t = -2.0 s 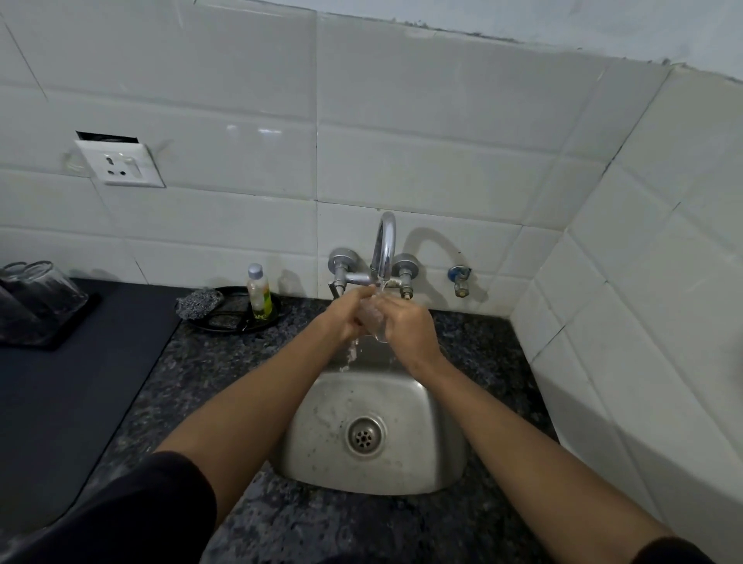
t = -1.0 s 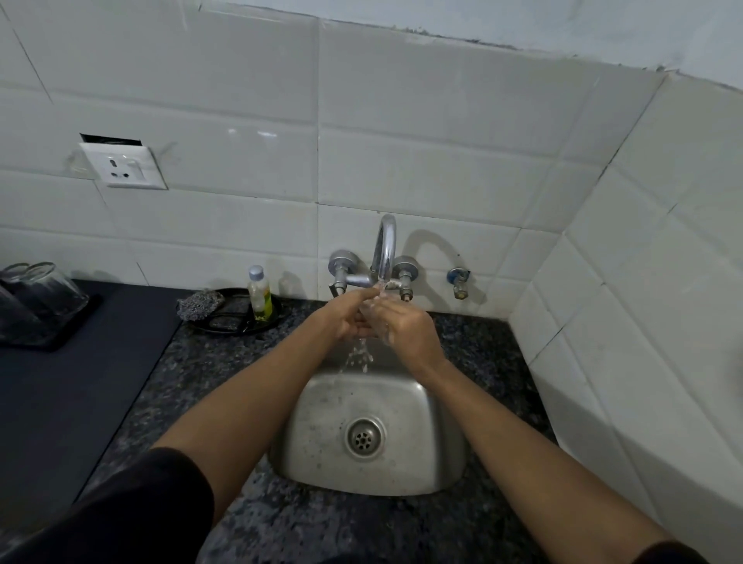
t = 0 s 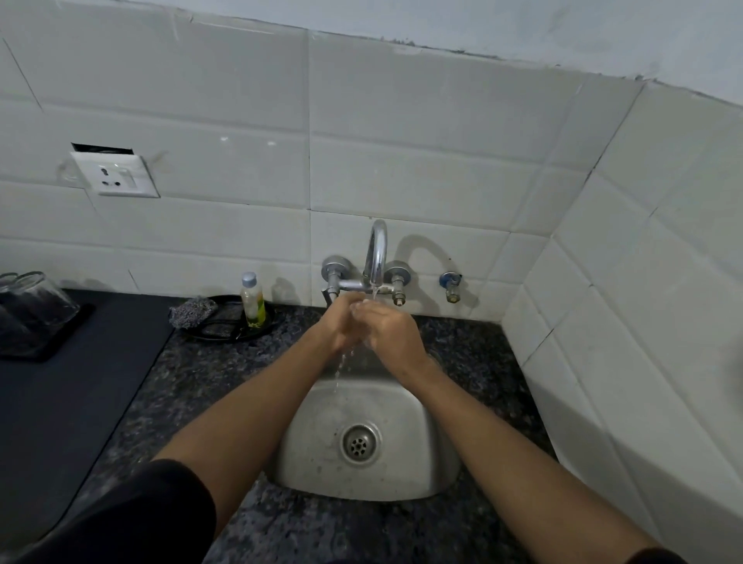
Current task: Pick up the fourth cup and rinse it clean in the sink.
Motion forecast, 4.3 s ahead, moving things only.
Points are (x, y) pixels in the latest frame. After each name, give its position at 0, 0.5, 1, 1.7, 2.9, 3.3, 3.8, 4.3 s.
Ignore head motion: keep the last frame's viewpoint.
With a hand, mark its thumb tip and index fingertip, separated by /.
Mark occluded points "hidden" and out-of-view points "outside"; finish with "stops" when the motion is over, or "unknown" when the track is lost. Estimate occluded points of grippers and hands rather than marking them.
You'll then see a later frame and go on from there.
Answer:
clear drinking glass: (363, 316) (368, 315) (386, 323) (382, 321) (382, 319) (381, 315) (376, 320) (370, 321)
left hand: (365, 300)/(375, 308) (359, 286)/(374, 295) (376, 303)/(386, 298) (375, 338)/(381, 301) (373, 331)/(380, 303) (375, 325)/(373, 296) (374, 338)/(369, 307) (351, 316)/(370, 318)
right hand: (364, 330)/(353, 308) (371, 318)/(371, 300) (379, 312)/(387, 313) (373, 339)/(388, 310) (366, 328)/(381, 304) (366, 318)/(384, 303) (359, 336)/(373, 298) (362, 332)/(374, 289)

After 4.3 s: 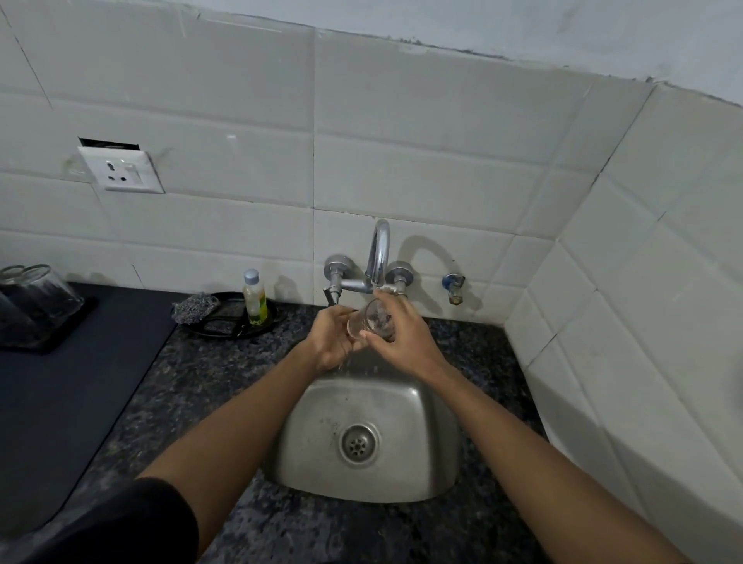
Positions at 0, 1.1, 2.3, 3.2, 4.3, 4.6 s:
right hand: (363, 332)/(376, 289) (367, 341)/(371, 340) (359, 332)/(370, 338) (372, 335)/(367, 332) (371, 340)/(366, 339) (369, 339)/(364, 338)

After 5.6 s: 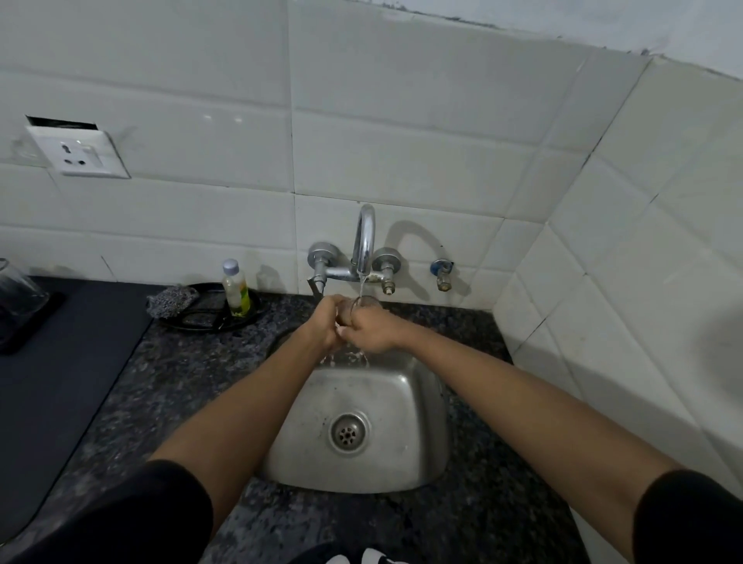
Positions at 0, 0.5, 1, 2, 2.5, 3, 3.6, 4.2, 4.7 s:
clear drinking glass: (359, 312) (349, 317) (351, 331) (357, 326) (355, 317) (362, 328) (374, 319) (373, 324) (373, 331)
left hand: (347, 305)/(369, 311) (341, 302)/(362, 309) (340, 301)/(354, 319) (318, 284)/(316, 291) (321, 290)/(317, 290) (320, 304)/(317, 293) (322, 330)/(304, 303) (326, 337)/(307, 312) (327, 345)/(307, 317)
right hand: (342, 335)/(342, 326) (347, 317)/(344, 310) (335, 340)/(351, 334) (346, 351)/(354, 318) (345, 338)/(353, 304) (344, 342)/(365, 319) (351, 330)/(381, 305) (351, 338)/(381, 309) (351, 345)/(378, 315)

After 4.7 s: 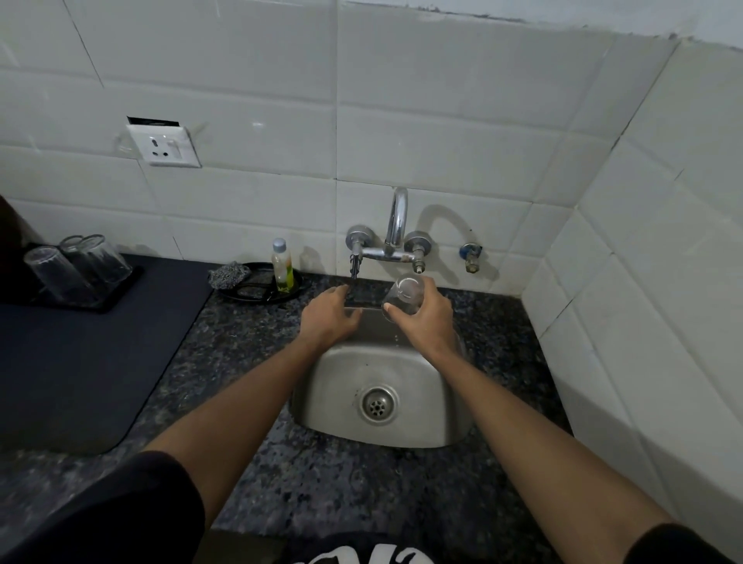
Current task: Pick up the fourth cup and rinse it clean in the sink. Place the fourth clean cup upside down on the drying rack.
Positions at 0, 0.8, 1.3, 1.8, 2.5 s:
clear drinking glass: (403, 297) (359, 309) (169, 277) (84, 266) (77, 274)
left hand: (362, 309)/(344, 286) (317, 324)/(296, 301) (156, 332)/(128, 317) (98, 330)/(60, 323) (98, 334)/(62, 327)
right hand: (383, 307)/(407, 283) (343, 324)/(362, 300) (149, 295)/(168, 270) (69, 282)/(86, 261) (72, 290)/(85, 268)

